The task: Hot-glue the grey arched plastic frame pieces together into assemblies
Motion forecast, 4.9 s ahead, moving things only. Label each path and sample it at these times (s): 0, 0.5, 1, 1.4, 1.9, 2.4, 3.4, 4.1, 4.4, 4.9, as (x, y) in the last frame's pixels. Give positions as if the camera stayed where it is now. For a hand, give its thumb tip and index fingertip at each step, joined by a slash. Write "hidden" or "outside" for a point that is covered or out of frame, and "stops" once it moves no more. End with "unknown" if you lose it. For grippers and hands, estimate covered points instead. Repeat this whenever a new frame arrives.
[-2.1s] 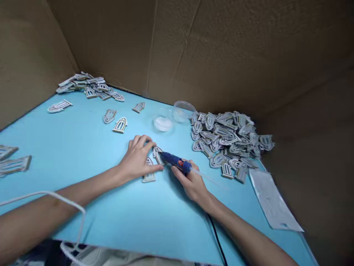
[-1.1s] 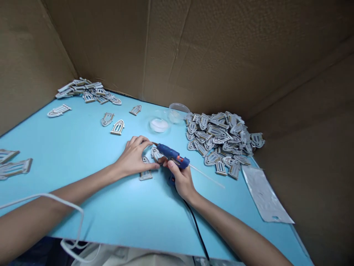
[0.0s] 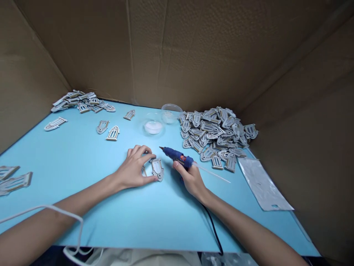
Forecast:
blue hot glue gun: (178, 157) (166, 161) (165, 161) (165, 161) (164, 161) (164, 157) (159, 173) (172, 163) (175, 159) (161, 167)
grey arched frame piece: (158, 169) (153, 160) (152, 160) (153, 160) (153, 160) (153, 155) (164, 150) stops
grey arched frame piece: (147, 171) (147, 171) (147, 171) (147, 171) (147, 171) (147, 171) (145, 171) (150, 165) (143, 163) (148, 166)
left hand: (157, 177)/(157, 158) (157, 167)/(152, 155) (157, 167)/(152, 156) (157, 167)/(152, 156) (156, 168)/(151, 156) (147, 172)/(149, 156) (148, 175)/(148, 164) (150, 167)/(149, 159) (150, 170)/(149, 151) (147, 172)/(149, 158)
right hand: (172, 159)/(170, 165) (165, 165)/(170, 175) (163, 164)/(166, 172) (164, 164)/(165, 173) (163, 165)/(166, 173) (162, 158)/(160, 164) (159, 177)/(165, 185) (170, 169)/(166, 170) (171, 162)/(169, 170) (159, 171)/(166, 178)

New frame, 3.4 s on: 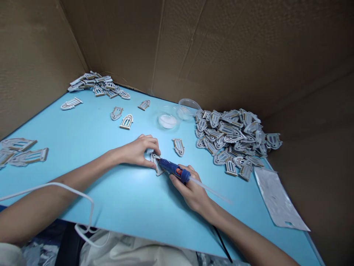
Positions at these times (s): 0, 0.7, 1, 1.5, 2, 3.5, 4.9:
blue hot glue gun: (174, 170) (193, 163) (193, 158) (176, 164) (175, 164) (230, 168) (271, 201)
grey arched frame piece: (178, 147) (178, 147) (178, 147) (178, 147) (178, 147) (178, 147) (173, 164)
grey arched frame piece: (157, 165) (163, 160) (158, 157) (161, 161) (160, 160) (163, 163) (165, 160)
left hand: (158, 169)/(159, 158) (160, 161)/(161, 153) (161, 165)/(162, 145) (157, 166)/(161, 153) (158, 167)/(160, 153) (160, 166)/(158, 152) (160, 170)/(163, 153)
right hand: (170, 173)/(175, 182) (186, 168)/(179, 168) (186, 161)/(181, 167) (171, 167)/(176, 176) (171, 166)/(178, 176) (227, 171)/(227, 172) (165, 173)/(166, 150)

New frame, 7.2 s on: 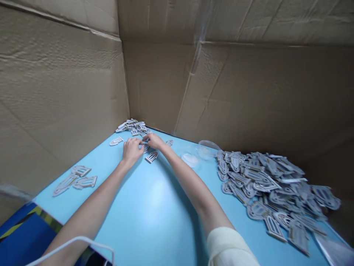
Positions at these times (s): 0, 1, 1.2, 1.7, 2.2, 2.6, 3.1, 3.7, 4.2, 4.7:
grey arched frame piece: (145, 146) (172, 189) (173, 189) stops
small translucent film insert: hidden hidden hidden (190, 148) (184, 180) (185, 179) (187, 185) (183, 187) stops
small translucent film insert: hidden hidden hidden hidden hidden (188, 180) (196, 183) (187, 190) (189, 190) (186, 191)
left hand: (144, 147)/(144, 146) (171, 189)/(186, 186) (179, 197)/(190, 190) (184, 191)/(188, 185) (189, 180)/(184, 180) (189, 182)/(184, 178) (185, 188)/(182, 189) (184, 183)/(178, 184) (182, 181)/(177, 182) (183, 184)/(177, 185)
right hand: (149, 143)/(143, 141) (201, 165)/(190, 164) (188, 157)/(184, 157) (191, 149)/(187, 150) (184, 180)/(185, 179) (186, 177)/(186, 178) (196, 179)/(199, 180) (191, 192)/(184, 191) (190, 187)/(193, 188) (189, 189)/(186, 189)

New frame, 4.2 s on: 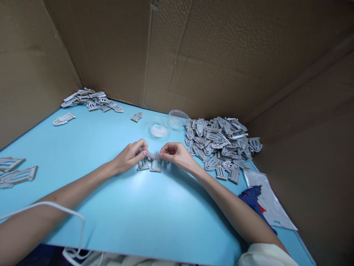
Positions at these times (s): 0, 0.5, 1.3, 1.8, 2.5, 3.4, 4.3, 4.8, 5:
blue hot glue gun: (253, 199) (253, 199) (253, 199) (253, 199) (253, 199) (253, 199) (285, 230) (241, 187) (189, 151)
grey arched frame piece: (143, 163) (143, 163) (143, 163) (143, 163) (143, 163) (143, 163) (143, 163) (156, 160) (144, 163)
small translucent film insert: (150, 154) (150, 157) (150, 155) (143, 152) (144, 154) (146, 162) (146, 162) hidden hidden
left hand: (149, 152)/(144, 154) (150, 154)/(144, 156) (150, 152)/(145, 155) (147, 147)/(143, 151) (145, 149)/(142, 152) (152, 150)/(151, 148) (237, 184)/(252, 184) (164, 169)/(167, 160) (150, 173)/(157, 158)
right hand: (157, 155)/(160, 155) (157, 158)/(155, 158) (156, 161)/(155, 151) (156, 146)/(158, 147) (149, 159)/(143, 162) (168, 127)/(172, 116) (273, 244)/(274, 232) (221, 184)/(209, 187) (181, 153)/(173, 156)

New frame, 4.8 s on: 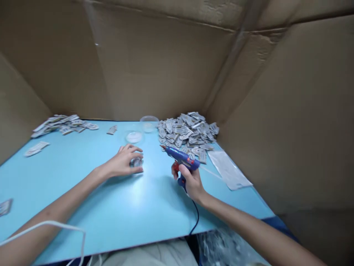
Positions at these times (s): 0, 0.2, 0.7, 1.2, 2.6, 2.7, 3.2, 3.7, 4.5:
blue hot glue gun: (181, 157) (145, 143) (137, 156) (134, 158) (135, 158) (135, 158) (141, 147) (146, 146) (135, 157)
grey arched frame piece: (134, 162) (124, 168) hidden hidden hidden hidden hidden hidden hidden
grey arched frame piece: (139, 162) (136, 165) (134, 162) (131, 163) (131, 163) (131, 163) (134, 162) (133, 161) (131, 164)
left hand: (142, 167)/(145, 160) (131, 175)/(135, 160) (140, 168)/(127, 158) (137, 170)/(127, 160) (135, 172)/(127, 160) (135, 172)/(127, 160) (136, 168)/(128, 154) (131, 169)/(132, 150) (137, 171)/(129, 160)
right hand: (178, 162)/(175, 169) (148, 148)/(145, 154) (143, 163)/(151, 164) (140, 164)/(148, 166) (140, 164)/(147, 168) (141, 163)/(147, 167) (145, 153)/(145, 158) (147, 151)/(150, 158) (138, 163)/(142, 167)

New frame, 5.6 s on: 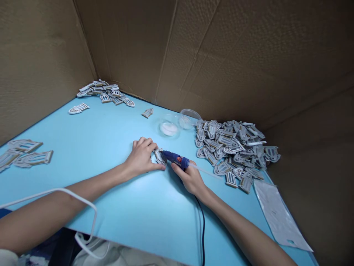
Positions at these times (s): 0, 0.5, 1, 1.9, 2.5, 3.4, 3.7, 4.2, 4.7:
blue hot glue gun: (175, 159) (175, 159) (186, 147) (172, 166) (172, 164) (171, 163) (193, 155) (178, 161) (172, 162)
grey arched frame piece: (160, 157) (160, 156) (164, 157) (171, 143) stops
left hand: (165, 168)/(158, 153) (165, 169)/(158, 153) (168, 165)/(159, 153) (156, 172)/(156, 152) (158, 172)/(156, 153) (158, 172)/(156, 153) (158, 167)/(163, 150) (154, 172)/(158, 156) (156, 171)/(157, 155)
right hand: (171, 162)/(174, 171) (172, 162)/(174, 171) (182, 152)/(177, 159) (168, 168)/(170, 175) (168, 167)/(167, 173) (167, 164)/(169, 171) (187, 156)/(181, 163) (174, 165)/(173, 172) (168, 166)/(167, 171)

